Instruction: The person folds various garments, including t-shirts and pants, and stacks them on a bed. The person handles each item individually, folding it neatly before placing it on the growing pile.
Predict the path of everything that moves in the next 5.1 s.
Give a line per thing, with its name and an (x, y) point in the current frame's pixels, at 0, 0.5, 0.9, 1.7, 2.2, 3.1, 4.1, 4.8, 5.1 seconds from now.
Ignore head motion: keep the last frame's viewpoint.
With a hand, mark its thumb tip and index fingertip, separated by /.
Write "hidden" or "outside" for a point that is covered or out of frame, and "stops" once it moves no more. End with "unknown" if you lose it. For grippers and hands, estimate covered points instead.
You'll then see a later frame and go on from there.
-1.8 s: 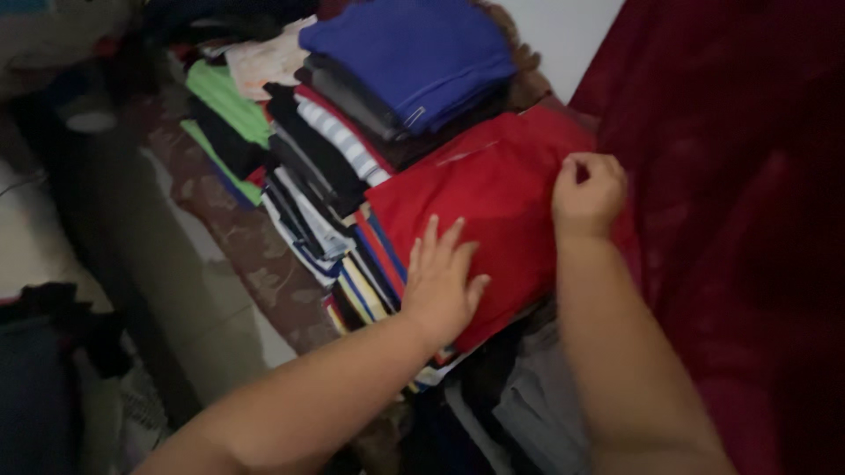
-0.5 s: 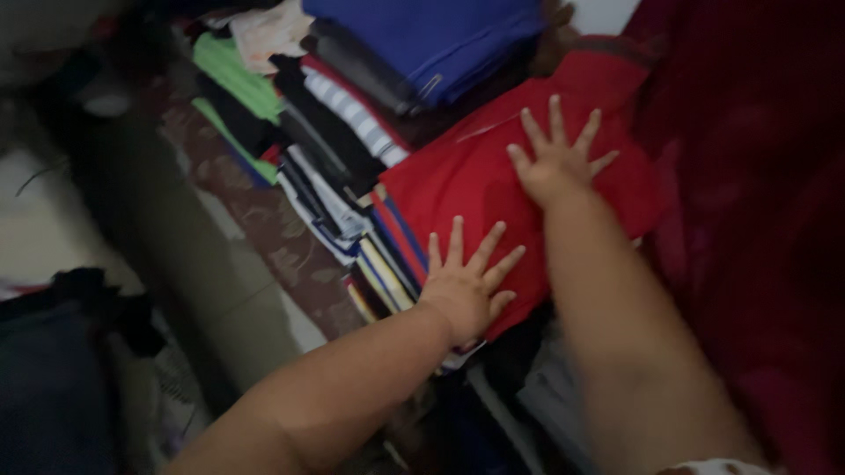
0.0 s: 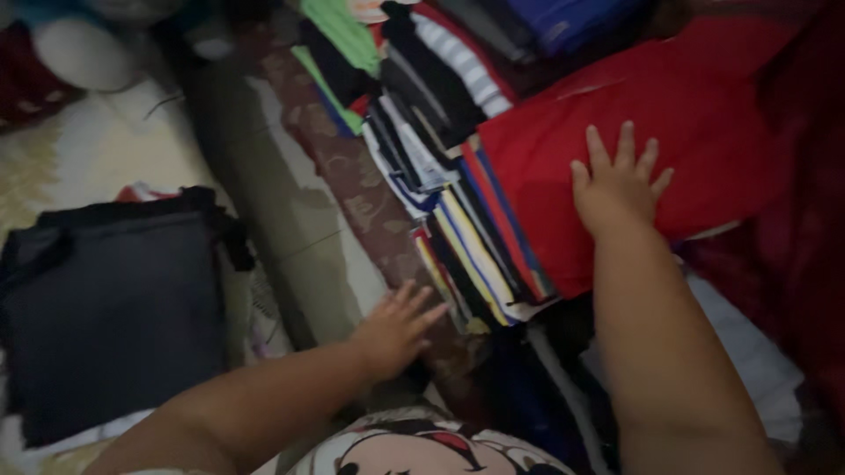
dark gray folded shirt: (116, 323) (116, 323) (116, 323) (116, 323) (206, 235) (360, 247) (626, 139) (636, 140) (620, 148)
left hand: (422, 348)/(442, 306) (242, 393)/(232, 341) (216, 383)/(218, 336) (238, 374)/(263, 332) (168, 261)/(192, 217) (291, 198)/(355, 230) (573, 201)/(566, 199) (584, 243)/(568, 242) (513, 263)/(513, 268)
right hand: (571, 165)/(591, 128) (468, 266)/(479, 240) (388, 335)/(388, 310) (389, 345)/(387, 324) (408, 350)/(406, 330) (470, 327)/(412, 322) (739, 142)/(741, 128) (747, 148)/(775, 131) (707, 182)/(780, 152)

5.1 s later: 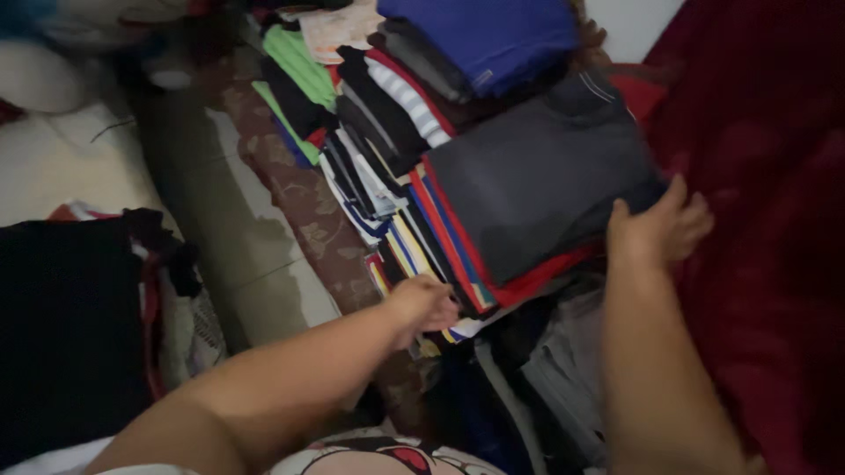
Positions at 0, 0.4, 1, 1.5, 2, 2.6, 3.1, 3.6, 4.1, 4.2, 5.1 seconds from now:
dark gray folded shirt: (541, 178) (567, 173) (567, 173) (567, 173) (567, 173) (567, 173) (567, 173) (567, 173) (567, 173) (567, 173) hidden
black polo shirt with red collar: (66, 336) (66, 336) (66, 336) (66, 336) (66, 336) (66, 336) (52, 260) (147, 235) (314, 297) (307, 314) (601, 151)
left hand: (443, 288)/(443, 292) (245, 338)/(240, 331) (143, 418)/(128, 356) (170, 394)/(179, 363) (175, 380)/(177, 348) (154, 392)/(184, 349) (45, 237)/(67, 204) (131, 151)/(182, 132) (262, 214)/(295, 234) (236, 226)/(271, 248) (506, 161)/(505, 163)
right hand: (616, 211)/(673, 185) (445, 305)/(453, 292) (336, 350)/(335, 335) (341, 352)/(341, 338) (338, 360)/(336, 347) (345, 362)/(344, 349) (355, 370)/(356, 356) (356, 362)/(333, 364) (407, 345)/(365, 340) (413, 352)/(382, 343) (701, 133)/(732, 116)

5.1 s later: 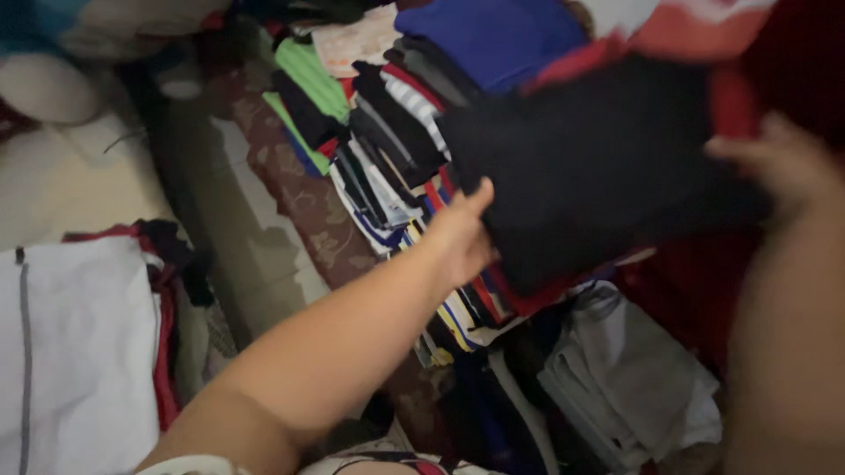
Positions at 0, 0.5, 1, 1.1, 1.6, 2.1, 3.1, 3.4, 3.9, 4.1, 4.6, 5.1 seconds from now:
black polo shirt with red collar: (601, 165) (580, 191) (559, 207) (557, 203) hidden hidden hidden hidden hidden hidden hidden hidden
white jersey with red diagonal stripe: (73, 356) (73, 356) (73, 356) (73, 356) (73, 356) (73, 356) (73, 356) (73, 356) (130, 254) (98, 281) (148, 299) (180, 299)
left hand: (493, 179)/(495, 177) (523, 244)/(499, 220) (461, 275)/(459, 267) (404, 287)/(409, 283) (175, 384)/(156, 361) (70, 407)/outside (187, 433)/(188, 381) (189, 416)/(206, 372) (106, 251)/(135, 226) (74, 199)/(129, 174) outside (130, 327)/(126, 316)
right hand: (713, 145)/(747, 126) (658, 179)/(698, 141) (643, 201)/(696, 161) (614, 209)/(658, 165) (520, 274)/(535, 267) (305, 386)/(295, 360) (290, 391)/(286, 370) (320, 383)/(316, 364) (318, 364)/(316, 356) (303, 341)/(285, 350) (310, 296)/(304, 292) (285, 332)/(287, 326)

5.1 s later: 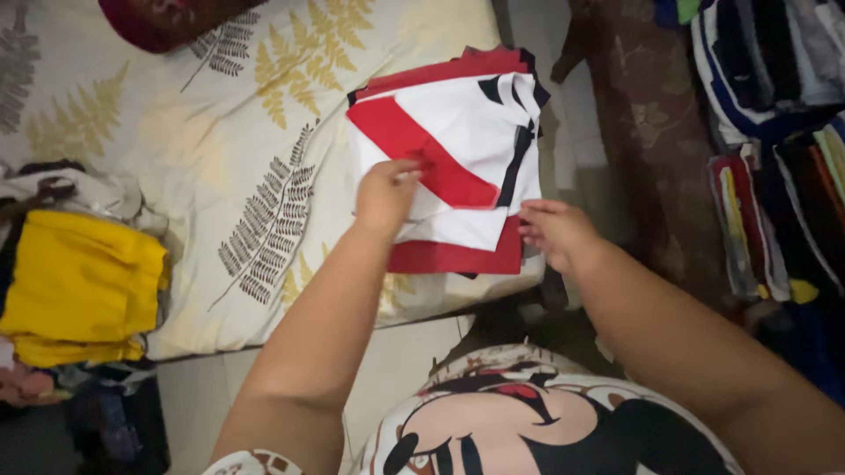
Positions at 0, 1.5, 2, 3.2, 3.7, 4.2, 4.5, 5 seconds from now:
white jersey with red diagonal stripe: (446, 161) (441, 185) (402, 168) (407, 165) (415, 162) (407, 172) (410, 163) (396, 157)
left hand: (415, 177)/(412, 167) (386, 188)/(390, 164) (301, 158)/(282, 124) (342, 218)/(337, 222) (331, 147)/(328, 123) (311, 183)/(294, 184) (345, 230)/(343, 228) (341, 217)/(338, 198)
right hand: (524, 213)/(524, 209) (464, 245)/(469, 250) (420, 229)/(420, 200) (451, 195)/(460, 181) (456, 176)/(463, 160) (470, 189)/(511, 153) (485, 190)/(504, 185) (469, 221)/(441, 246)

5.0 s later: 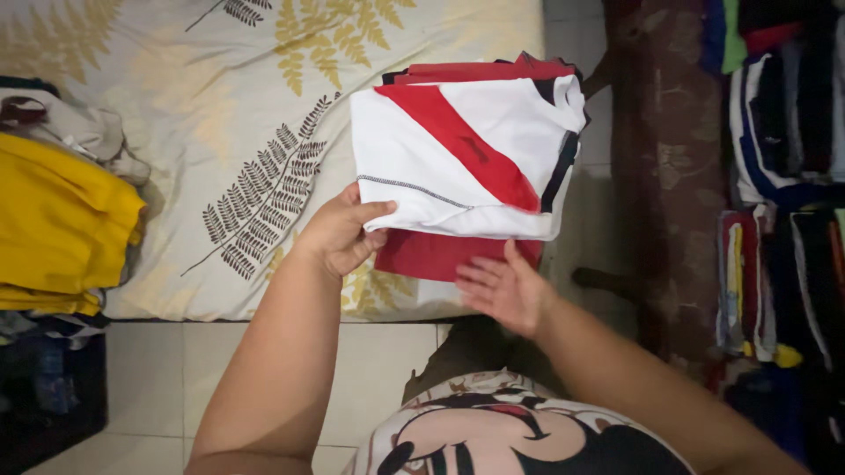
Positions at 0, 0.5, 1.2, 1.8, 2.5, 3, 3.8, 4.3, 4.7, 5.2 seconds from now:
white jersey with red diagonal stripe: (465, 156) (492, 183) outside outside outside outside stops
coral red polo shirt: (449, 253) (449, 253) (449, 253) (449, 253) (449, 253) (449, 253) (449, 253) (449, 253) (449, 253) (559, 121)
left hand: (392, 207)/(389, 184) (402, 220)/(402, 196) outside outside outside outside (429, 272)/(414, 236) (442, 280)/(460, 241) (454, 277)/(481, 249) (531, 114)/(528, 87)
right hand: (514, 239)/(473, 256) (570, 200)/(568, 193) outside outside outside outside (644, 331)/(644, 315) (621, 330)/(616, 311) (621, 336)/(618, 319) (630, 331)/(628, 317)

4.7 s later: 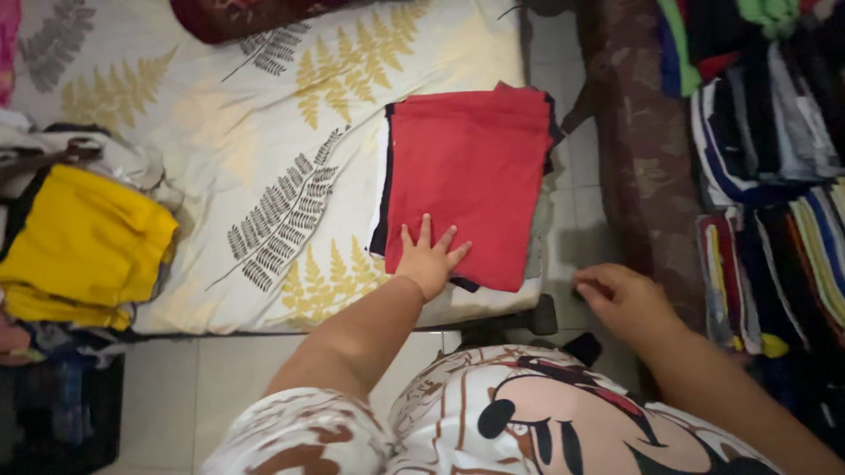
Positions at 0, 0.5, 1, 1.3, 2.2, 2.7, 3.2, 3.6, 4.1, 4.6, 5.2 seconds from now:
coral red polo shirt: (469, 185) (508, 112) (579, 101) (619, 144) outside outside outside outside outside outside hidden
left hand: (444, 266)/(465, 242) (484, 105)/(482, 93) outside (665, 7)/(680, 65) (783, 231)/(788, 218) outside outside outside outside (679, 317)/(713, 276) (445, 280)/(438, 230)
right hand: (584, 290)/(581, 278) (593, 291)/(592, 282) (617, 274)/(577, 278) (663, 282)/(581, 261) outside outside outside outside outside outside (619, 290)/(615, 280)

